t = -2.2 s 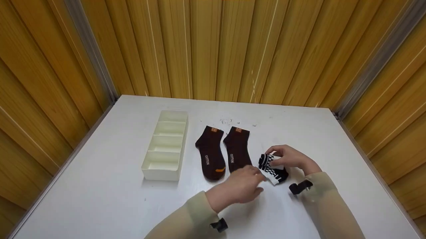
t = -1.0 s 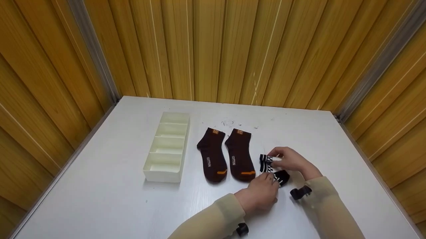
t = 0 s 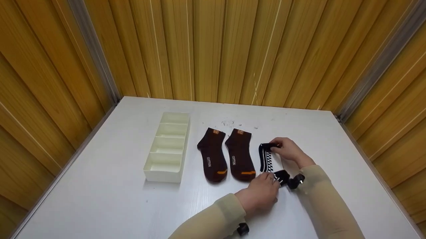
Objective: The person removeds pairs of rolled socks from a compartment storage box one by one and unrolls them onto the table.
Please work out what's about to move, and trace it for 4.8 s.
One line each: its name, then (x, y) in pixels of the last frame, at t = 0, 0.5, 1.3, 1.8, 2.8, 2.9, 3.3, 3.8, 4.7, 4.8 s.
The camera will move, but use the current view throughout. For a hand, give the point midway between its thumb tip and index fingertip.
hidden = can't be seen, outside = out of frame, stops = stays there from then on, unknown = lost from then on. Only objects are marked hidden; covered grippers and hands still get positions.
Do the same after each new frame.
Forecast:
black and white checkered sock: (272, 164) (272, 163) (272, 161) (271, 161) (271, 161) (272, 161) (273, 162) (282, 164) (277, 165) (277, 165)
black and white checkered sock: (269, 163) (269, 162) (269, 161) (269, 161) (269, 161) (269, 161) (269, 162) (280, 162) (278, 164) (277, 164)
left hand: (279, 193) (280, 193) (281, 193) (280, 193) (281, 194) (281, 194) (282, 193) (292, 187) (282, 172) (282, 172)
right hand: (273, 149) (273, 147) (276, 142) (270, 143) (275, 146) (276, 148) (279, 153) (290, 159) (295, 179) (291, 182)

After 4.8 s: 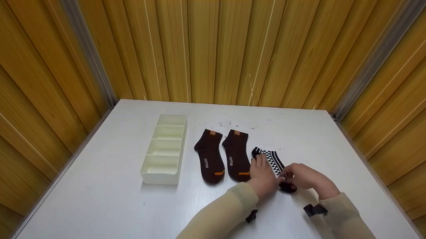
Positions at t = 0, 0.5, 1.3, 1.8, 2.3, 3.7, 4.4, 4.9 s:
black and white checkered sock: (274, 165) (274, 168) (267, 159) (264, 155) (265, 154) (265, 152) (268, 149) (284, 149)
black and white checkered sock: (274, 164) (274, 167) (266, 159) stops
left hand: (279, 172) (279, 178) (274, 177) (271, 173) (276, 179) (273, 171) (277, 169) (295, 175)
right hand: (288, 182) (280, 168) (271, 163) (270, 157) (283, 138) (276, 143) (278, 139) (294, 136)

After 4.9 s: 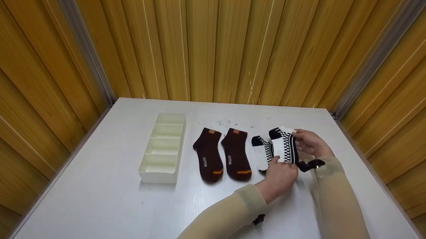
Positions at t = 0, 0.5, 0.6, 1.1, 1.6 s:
black and white checkered sock: (283, 148) (291, 156) stops
left hand: (294, 174) (302, 184) stops
right hand: (294, 134) (301, 144) stops

